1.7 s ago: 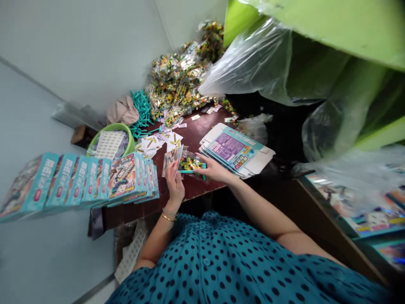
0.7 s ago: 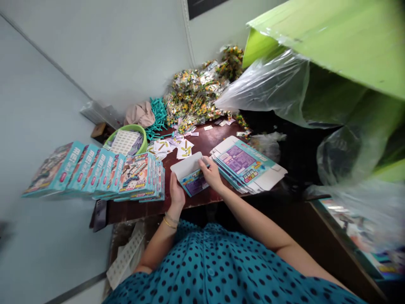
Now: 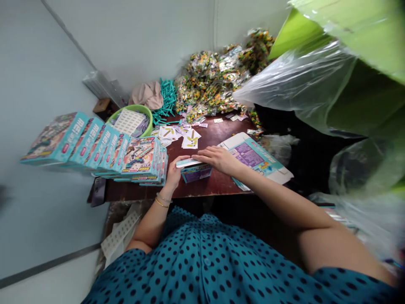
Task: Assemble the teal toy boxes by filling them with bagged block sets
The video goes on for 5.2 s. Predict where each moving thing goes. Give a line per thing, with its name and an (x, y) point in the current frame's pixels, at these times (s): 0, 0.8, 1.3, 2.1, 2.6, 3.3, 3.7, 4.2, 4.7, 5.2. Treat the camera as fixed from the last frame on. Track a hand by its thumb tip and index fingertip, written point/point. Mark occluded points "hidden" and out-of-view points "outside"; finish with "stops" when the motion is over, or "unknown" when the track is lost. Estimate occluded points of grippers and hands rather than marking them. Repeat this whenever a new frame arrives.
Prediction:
teal toy box: (196, 170) (192, 167) (195, 168) (160, 156) (140, 149) stops
teal toy box: (253, 159) (253, 159) (253, 159) (253, 159) (253, 159) (203, 172) (198, 180) (193, 193) (192, 199) (192, 200)
left hand: (186, 162)/(189, 159) (178, 163)/(184, 155) (186, 170)/(189, 164) (198, 198)/(201, 193) (190, 202)/(193, 197) (198, 170)/(197, 167) (193, 174)/(181, 162) (178, 176)/(181, 175) (181, 174)/(185, 170) (179, 179)/(184, 178)

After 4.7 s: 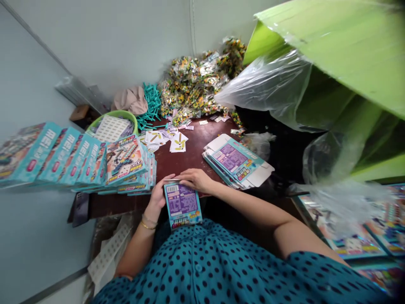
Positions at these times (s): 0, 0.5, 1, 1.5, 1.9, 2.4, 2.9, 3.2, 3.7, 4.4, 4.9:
teal toy box: (183, 203) (183, 205) (180, 206) (188, 172) (188, 176) (189, 183) (185, 182) (180, 182) (178, 169) (179, 163) (177, 156)
white instruction card: hidden hidden hidden (177, 141) (177, 141) (184, 146) (189, 153) (193, 146) (181, 157) (179, 163) hidden
small paper slip: hidden hidden hidden hidden hidden hidden hidden (201, 121) (201, 121) (201, 115) (173, 120)
left hand: (170, 179)/(174, 175) (169, 185)/(174, 183) (167, 188)/(171, 189) (159, 182)/(161, 174) (195, 189)/(193, 178) (203, 202)/(207, 193) (205, 206)/(206, 195) (200, 200)/(201, 194) (165, 169)/(170, 169) (163, 169)/(169, 166) (161, 152)/(165, 154)
right hand: (181, 178)/(175, 178) (181, 185)/(176, 184) (187, 191)/(183, 183) (188, 189)/(187, 171) (188, 154)/(185, 153) (188, 149)/(191, 147) (193, 152)/(189, 150) (199, 147)/(198, 148) (185, 166)/(183, 164) (201, 121)/(199, 118) (180, 140)/(177, 139)

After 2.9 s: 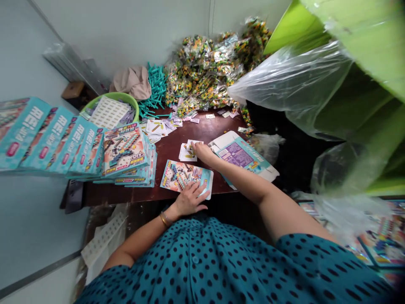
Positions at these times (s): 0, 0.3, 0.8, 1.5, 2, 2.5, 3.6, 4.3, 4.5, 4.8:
teal toy box: (187, 179) (183, 179) (184, 168) (184, 164) (182, 155) stops
white instruction card: (193, 149) (199, 143) (190, 156) (186, 162) hidden hidden hidden hidden hidden hidden
small paper slip: hidden (211, 115) (211, 115) (211, 109) (188, 114) hidden hidden hidden hidden hidden
bag of colorful blocks: hidden hidden hidden hidden hidden hidden (184, 157) (192, 183) (194, 188) (191, 178)
black block plate: hidden hidden hidden hidden hidden hidden hidden (193, 171) (198, 186) (200, 170)
left hand: (205, 206)/(208, 194) (201, 199)/(203, 193) (170, 167)/(175, 167) (167, 166)/(174, 164) (165, 147)/(169, 149) (200, 176)/(203, 161) (183, 151)/(185, 148) (186, 159)/(196, 163) (195, 171)/(198, 171) (193, 174)/(191, 165)
right hand: (197, 148)/(193, 146) (205, 144)/(203, 144) (191, 165)/(189, 162) (209, 115)/(207, 111) (188, 136)/(184, 134) (168, 112)/(165, 112) (228, 122)/(230, 121) (189, 178)/(185, 150) (193, 172)/(193, 148) (199, 175)/(201, 161)

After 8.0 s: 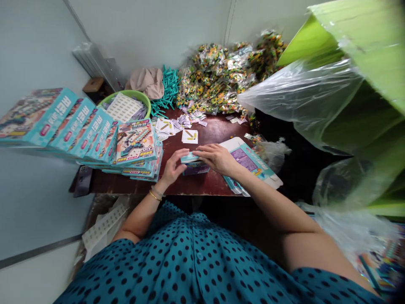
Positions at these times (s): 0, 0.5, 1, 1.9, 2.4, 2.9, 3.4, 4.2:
teal toy box: (195, 163) (207, 155) (141, 135) (123, 135) stops
teal toy box: (249, 163) (249, 163) (249, 163) (249, 163) (246, 161) (241, 164) (248, 162) (194, 181)
left hand: (186, 161)/(188, 153) (206, 182)/(205, 168) (107, 180)/(97, 167) (134, 183)/(124, 173) (214, 193)/(216, 189) (220, 184)/(218, 177) (228, 164)/(223, 168) (186, 166)/(182, 156)
right hand: (199, 159)/(191, 153) (204, 164)/(223, 147) (154, 115)/(156, 107) (208, 165)/(219, 151) (240, 158)/(250, 149) (242, 157)/(249, 151) (249, 155)/(262, 148) (206, 173)/(204, 163)

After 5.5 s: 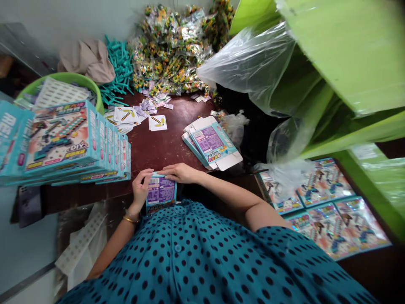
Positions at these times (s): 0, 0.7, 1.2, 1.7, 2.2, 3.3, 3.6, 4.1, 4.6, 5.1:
teal toy box: (161, 191) (171, 167) (167, 156) (156, 143) (157, 148) (157, 174) (158, 172) (156, 164) (149, 152) (157, 152)
small paper slip: (169, 106) (169, 106) (167, 102) (171, 104) (161, 123) hidden hidden hidden hidden hidden
white instruction card: hidden hidden (125, 115) (125, 115) (125, 115) (125, 115) (123, 116) (138, 121) hidden hidden
left hand: (150, 174)/(153, 175) (145, 163)/(144, 153) (176, 189)/(180, 176) (156, 159)/(159, 157) (141, 152)/(145, 150) (138, 174)/(144, 172) (138, 174)/(144, 170) (134, 163)/(139, 162) (129, 151)/(133, 153) (163, 171)/(168, 166)
right hand: (165, 178)/(157, 175) (151, 172)/(146, 153) (165, 115)/(162, 113) (174, 109)/(172, 110) (161, 122)/(153, 123) (145, 130)/(146, 123) (133, 124)/(128, 119) (142, 117)/(144, 119) (172, 132)/(168, 121) (248, 107)/(248, 105)

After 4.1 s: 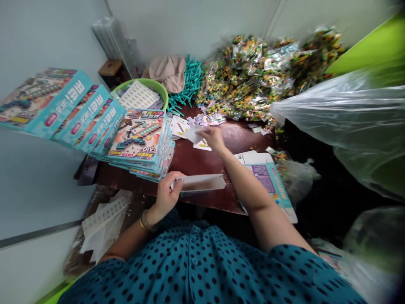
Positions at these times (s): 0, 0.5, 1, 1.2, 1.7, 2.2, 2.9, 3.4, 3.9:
teal toy box: (200, 185) (193, 167) (196, 168) (194, 163) (201, 162) stops
bag of colorful blocks: hidden hidden (285, 164) (287, 159) (221, 188) (203, 185) (199, 170) (197, 160) (198, 161)
black block plate: hidden hidden hidden hidden hidden hidden (304, 123) (196, 163) (195, 160)
left hand: (182, 178)/(186, 177) (181, 163)/(182, 165) (198, 190)/(205, 188) (197, 188)/(205, 184) (222, 177)/(223, 176) (210, 170)/(213, 172) (201, 160)/(202, 158) (197, 157)/(192, 153) (195, 153)/(191, 152)
right hand: (198, 131)/(197, 133) (227, 160)/(227, 147) (333, 162)/(332, 158) (291, 155)/(297, 155) (255, 153)/(250, 152) (268, 141)/(266, 141) (274, 127)/(272, 128) (192, 120)/(193, 124) (203, 123)/(200, 126)

